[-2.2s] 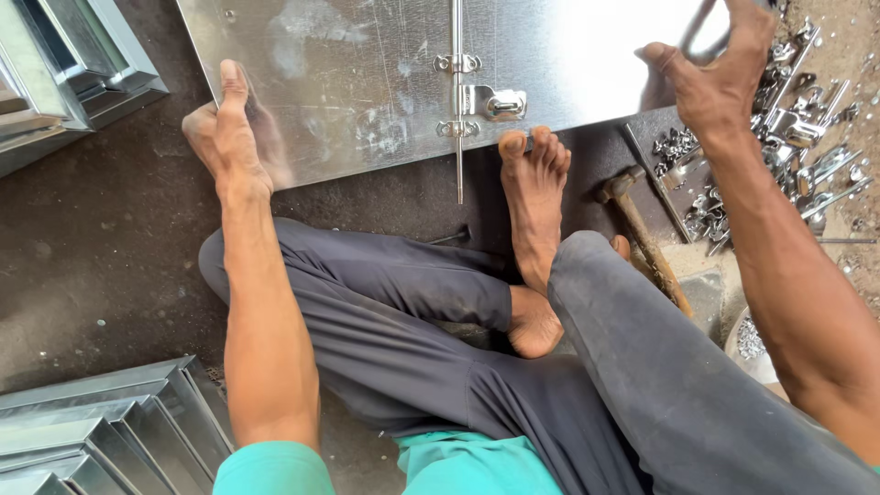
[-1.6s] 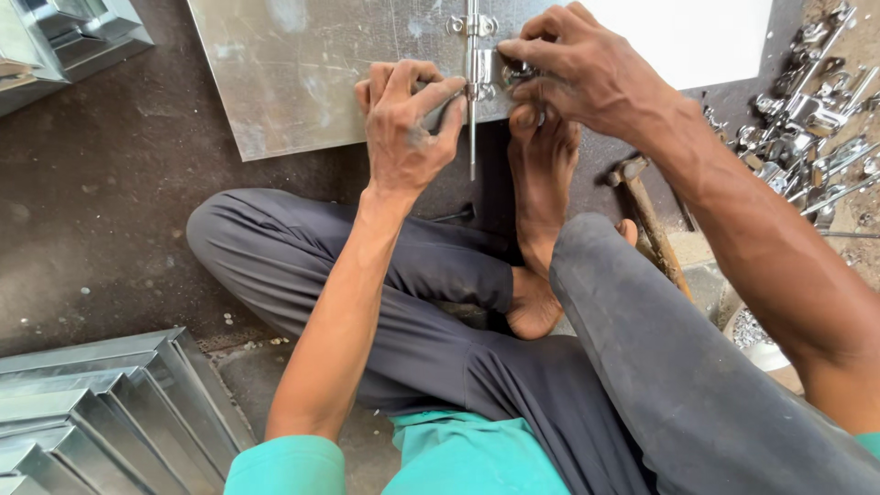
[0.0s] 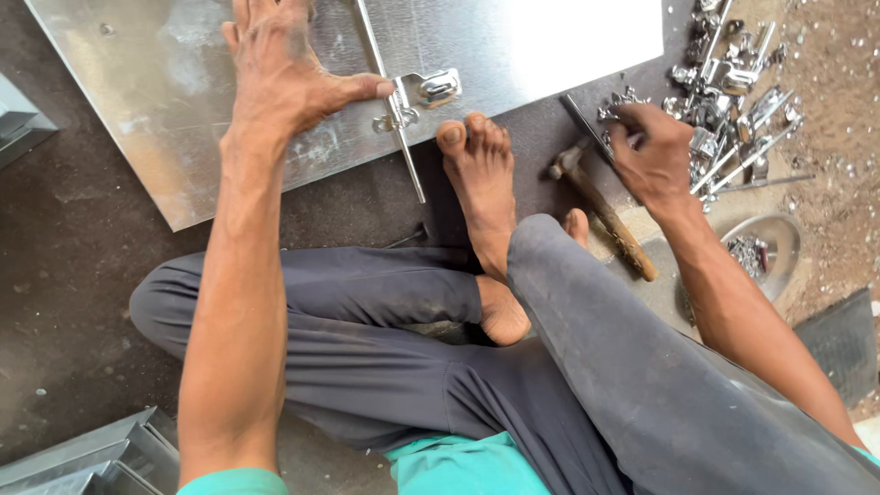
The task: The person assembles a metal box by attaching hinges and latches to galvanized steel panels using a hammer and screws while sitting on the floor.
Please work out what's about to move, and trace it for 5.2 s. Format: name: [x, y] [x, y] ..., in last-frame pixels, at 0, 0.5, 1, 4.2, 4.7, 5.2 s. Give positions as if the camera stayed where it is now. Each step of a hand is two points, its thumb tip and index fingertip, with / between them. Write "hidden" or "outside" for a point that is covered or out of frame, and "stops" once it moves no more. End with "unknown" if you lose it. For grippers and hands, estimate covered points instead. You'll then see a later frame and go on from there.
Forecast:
steel latch rod with hasp: [397, 99] [412, 94] stops
left hand: [389, 92]/outside [410, 109]/outside [412, 111]/[341, 43] [418, 93]/[372, 62] [421, 98]/[366, 67] [417, 99]/[362, 59]

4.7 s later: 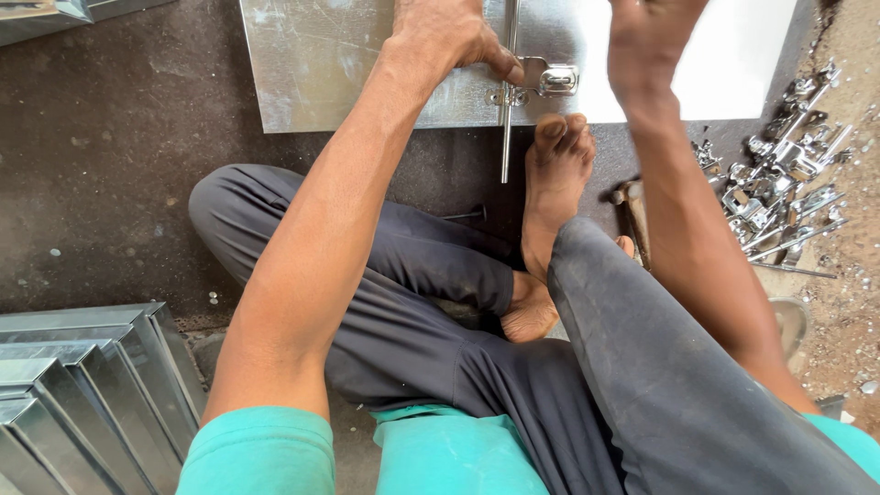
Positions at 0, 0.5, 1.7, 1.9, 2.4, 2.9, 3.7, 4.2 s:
galvanized steel tray-shaped panel: [523, 39] [523, 39] [523, 39] [523, 39] [523, 39] [523, 39] [523, 39] [566, 11]
steel latch rod with hasp: [514, 73] [513, 76] [500, 82] [498, 81] [494, 82] [489, 86] [436, 157] [386, 165]
small steel saddle bracket: hidden hidden hidden hidden hidden hidden [507, 129] [498, 145]
small steel latch staple: [558, 81] [558, 81] [547, 75] [545, 74] [539, 78] [537, 76] [624, 121] [611, 127]
short black marker: hidden [598, 97] [570, 97] [574, 97] [563, 71] [598, 174] [598, 167] [597, 163]
left hand: [517, 84]/[471, 37] [514, 83]/[472, 29] [540, 95]/[538, 62] [538, 91]/[534, 65] [537, 88]/[524, 75] [491, 24]/outside [461, 185]/[491, 145] [372, 54]/[394, 84]
right hand: outside/[624, 5] [604, 90]/[583, 98] [563, 100]/[566, 84] [563, 97]/[568, 84] [558, 80]/[561, 66] [588, 179]/[604, 164] [656, 124]/[660, 117] [764, 69]/[742, 94]

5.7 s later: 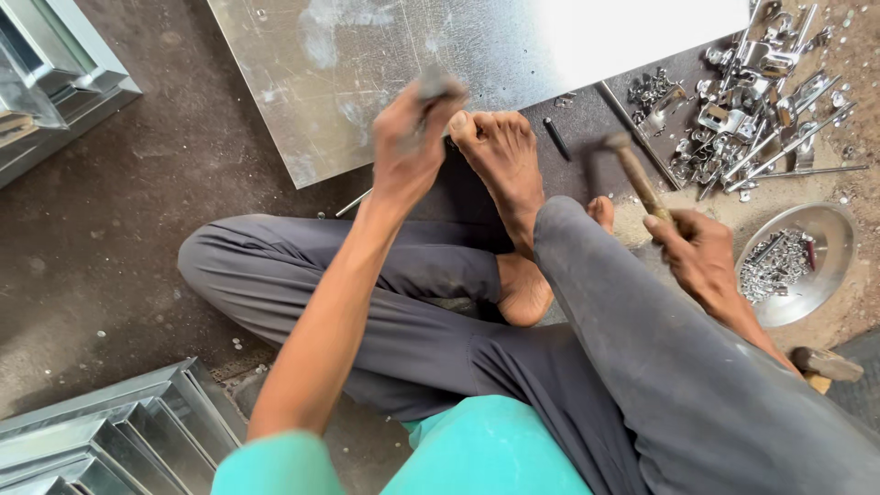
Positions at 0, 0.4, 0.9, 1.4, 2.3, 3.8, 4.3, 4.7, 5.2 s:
wooden-handled hammer: [646, 195] [624, 156] [664, 116] [583, 133] [620, 110] [603, 92] [676, 113] [681, 111] [712, 54]
cylindrical steel punch: [429, 99] [464, 75] [468, 62] [477, 81] [501, 66] [512, 38] [521, 49] [528, 43] [238, 55]
left hand: [453, 106]/[451, 93] [470, 82]/[471, 49] [483, 70]/[483, 56] [488, 75]/[487, 61] [513, 72]/[508, 49] [528, 38]/[525, 20] [531, 60]/[531, 41] [541, 50]/[547, 21] [275, 54]/[243, 22]
right hand: [652, 221]/[664, 219] [642, 212]/[645, 182] [667, 188]/[660, 162] [620, 189]/[623, 151] [640, 183]/[638, 160] [637, 164]/[640, 142] [675, 191]/[677, 166] [672, 171]/[662, 166] [690, 79]/[697, 99]

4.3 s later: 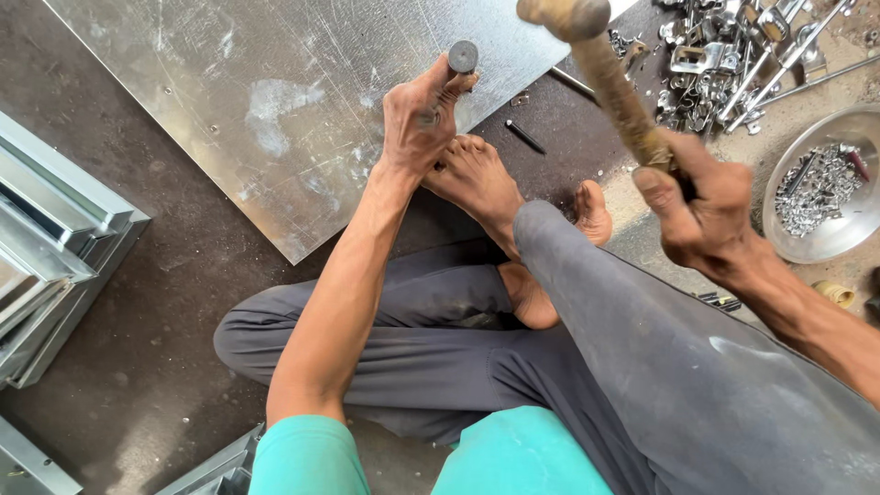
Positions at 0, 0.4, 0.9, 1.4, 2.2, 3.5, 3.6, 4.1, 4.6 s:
galvanized steel tray-shaped panel: [337, 71] [337, 71] [337, 71] [368, 114] [378, 111] [378, 111] [378, 111] [378, 111] [395, 99]
wooden-handled hammer: [616, 96] [643, 86] [657, 4] [582, 24] [347, 151] [381, 104] [398, 107] [618, 209] [579, 222]
cylindrical steel punch: [455, 71] [460, 64] [202, 175] [206, 217] [354, 63] [389, 36] [380, 43] [414, 243] hidden
left hand: [468, 78]/[462, 61] [475, 66]/[470, 37] [233, 161]/[198, 147] [213, 222]/[216, 217] [362, 68]/[348, 45] [388, 50]/[371, 24] [388, 46]/[373, 25] [422, 253]/[416, 240] [361, 224]/[369, 203]
right hand: [645, 174]/[644, 144] [636, 153]/[629, 147] [651, 34]/[669, 50] [671, 52]/[685, 54] [531, 109]/[543, 119] [538, 114]/[545, 120] [542, 117]/[543, 110] [682, 229]/[684, 201] [564, 98]/[571, 104]

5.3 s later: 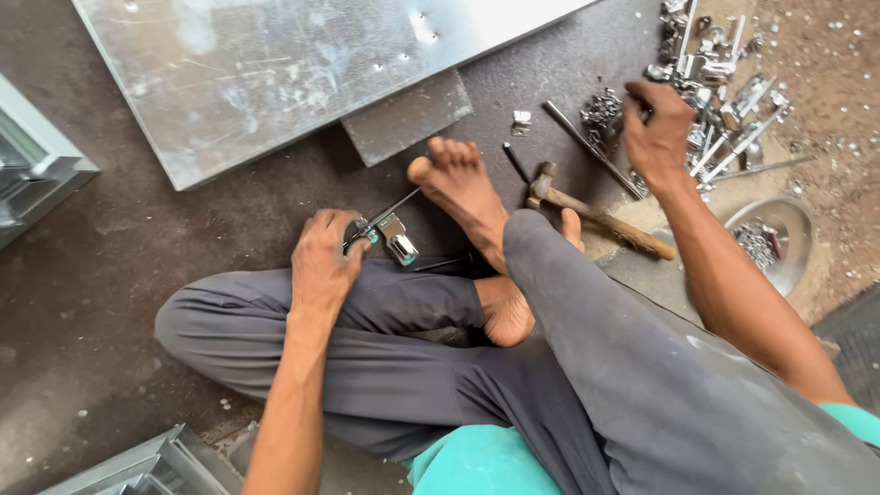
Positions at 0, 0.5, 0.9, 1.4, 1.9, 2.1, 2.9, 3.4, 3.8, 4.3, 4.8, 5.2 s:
galvanized steel tray-shaped panel: [323, 52] [323, 52] [323, 52] [323, 52] [323, 52] [323, 52] [323, 52] [323, 52] [323, 52] outside outside [345, 10]
steel latch rod with hasp: [388, 214] [352, 218] stops
small steel saddle bracket: [360, 231] [282, 240] [347, 192] [439, 137] [448, 153] [457, 154] [460, 166] [418, 49] [417, 48] [427, 63] hidden hidden
left hand: [363, 242]/[354, 211] [280, 247]/[277, 212] [359, 209]/[343, 199] [445, 162]/[446, 146] [451, 177]/[447, 157] [450, 181]/[447, 160] [453, 183]/[455, 165] [392, 41]/[383, 39] unknown
right hand: [632, 99]/[632, 83] [628, 75]/[626, 73] [623, 87]/[619, 81] [463, 156]/[459, 145] [473, 166]/[466, 155] [478, 141]/[470, 128] [472, 148]/[470, 143] [434, 43]/[437, 36] [437, 46]/[449, 50] [436, 115]/[423, 72] outside [455, 51]/[464, 69]

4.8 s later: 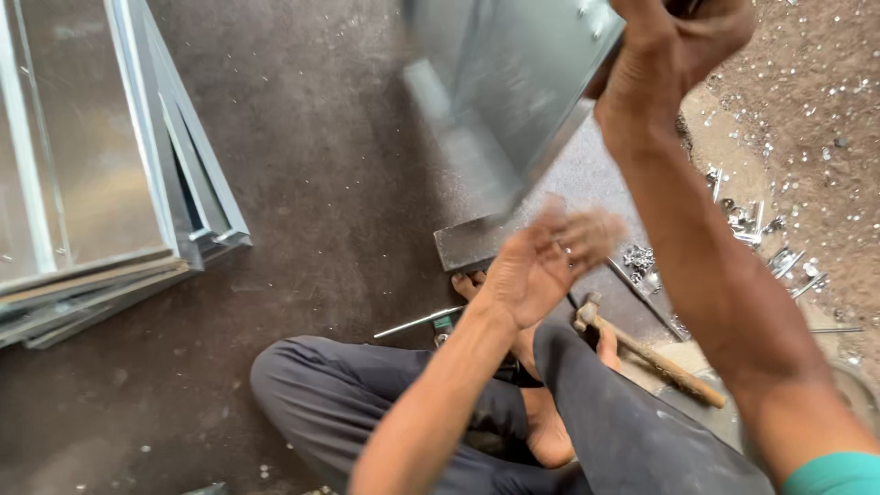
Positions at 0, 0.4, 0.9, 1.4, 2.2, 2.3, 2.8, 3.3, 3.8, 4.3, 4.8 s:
galvanized steel tray-shaped panel: [509, 83] [459, 125] [459, 106] [440, 94] [424, 141] [429, 147] [425, 174] [429, 185] [432, 185] [433, 180] [441, 144]
wooden-handled hammer: [649, 357] hidden hidden hidden hidden hidden [640, 315] [579, 233] [551, 221] [824, 303] [591, 128]
rectangular steel anvil block: [474, 241] [474, 241] [519, 209] [501, 180] hidden hidden hidden hidden hidden hidden [497, 202]
left hand: [541, 191]/[589, 206] [418, 206]/[420, 210] [482, 163]/[495, 172] [450, 108]/[456, 114] [476, 219]/[481, 217] [479, 220]/[482, 217] [477, 218]/[476, 212] [479, 218]/[469, 203] [477, 218]/[464, 204] [476, 223]/[457, 207] [448, 192]/[455, 196]
right hand: [551, 26]/[556, 29] [517, 164]/[522, 177] [528, 188]/[512, 191] [468, 161]/[508, 131] [550, 195]/[566, 189] [550, 192]/[566, 187] [477, 266]/[470, 258] [589, 281]/[596, 285] [551, 261]/[571, 270] [603, 275]/[602, 283] [556, 176]/[580, 159]

